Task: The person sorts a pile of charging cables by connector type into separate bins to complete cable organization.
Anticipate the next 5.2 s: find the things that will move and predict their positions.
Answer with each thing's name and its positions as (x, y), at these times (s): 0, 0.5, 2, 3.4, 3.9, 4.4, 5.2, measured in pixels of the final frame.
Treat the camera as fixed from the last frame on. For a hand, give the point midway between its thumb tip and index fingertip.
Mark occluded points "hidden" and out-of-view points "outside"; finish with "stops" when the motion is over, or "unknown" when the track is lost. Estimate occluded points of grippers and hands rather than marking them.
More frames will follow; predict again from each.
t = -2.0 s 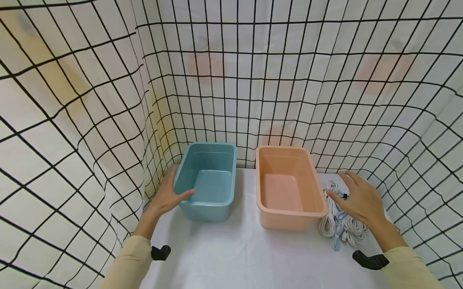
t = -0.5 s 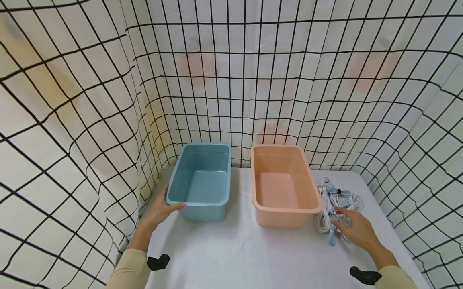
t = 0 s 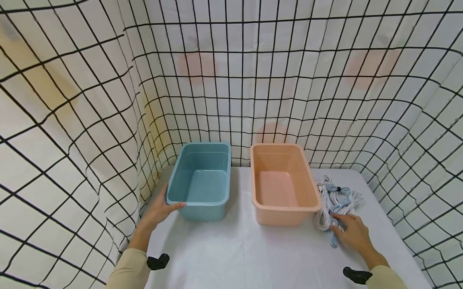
light blue coiled cable: (334, 230) (335, 228) (338, 171) (278, 155) (261, 151) (241, 151) (219, 149)
right hand: (334, 220) (332, 218) (337, 168) (285, 146) (267, 143) (247, 143) (226, 140)

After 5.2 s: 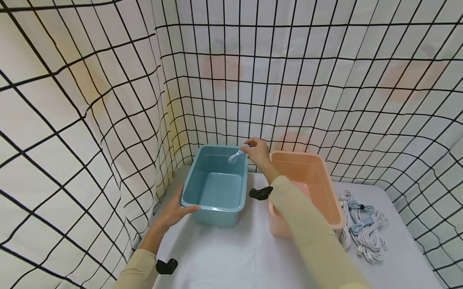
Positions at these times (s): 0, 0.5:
light blue coiled cable: (238, 154) (230, 180)

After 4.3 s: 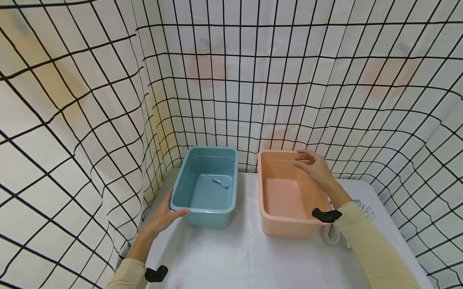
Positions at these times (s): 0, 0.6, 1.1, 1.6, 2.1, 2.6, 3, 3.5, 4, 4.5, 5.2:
light blue coiled cable: (350, 220) (350, 220) (350, 220) (350, 220) (350, 220) (350, 220) (350, 220) (348, 222) (347, 217) (348, 211) (351, 202)
right hand: (298, 156) (321, 161) (336, 169) (342, 179) (347, 188) (353, 210) (351, 218) (349, 220) (347, 215) (347, 211) (349, 201)

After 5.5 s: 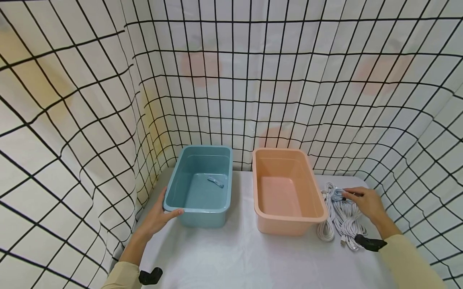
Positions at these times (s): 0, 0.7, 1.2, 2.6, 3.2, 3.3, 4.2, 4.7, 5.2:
light blue coiled cable: (345, 193) (338, 175) (322, 166) (264, 148) (252, 149) (249, 147) (218, 147) (202, 184) (202, 184)
right hand: (346, 190) (340, 174) (323, 165) (264, 148) (252, 148) (249, 148) (219, 145) (213, 146) (220, 149)

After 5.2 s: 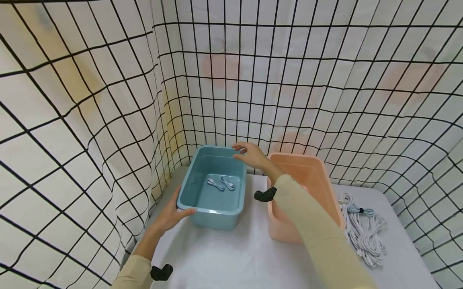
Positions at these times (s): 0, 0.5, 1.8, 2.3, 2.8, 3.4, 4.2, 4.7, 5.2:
right hand: (236, 151) (243, 153) (284, 154) (304, 157) (329, 163) (355, 178) (364, 205) (360, 214) (363, 211)

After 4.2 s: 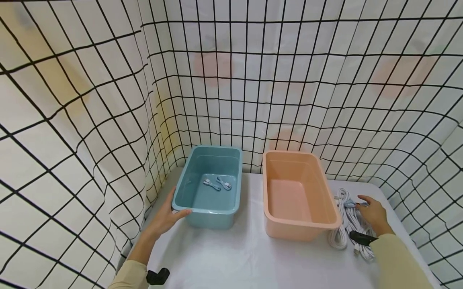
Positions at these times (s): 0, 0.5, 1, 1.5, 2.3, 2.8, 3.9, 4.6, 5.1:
light blue cable with black strap: (357, 205) (357, 208) (362, 208) (361, 200) (359, 174) (344, 163) (320, 157) (292, 152) (272, 150)
right hand: (360, 200) (357, 210) (359, 206) (359, 200) (355, 173) (340, 163) (317, 158) (289, 154) (270, 151)

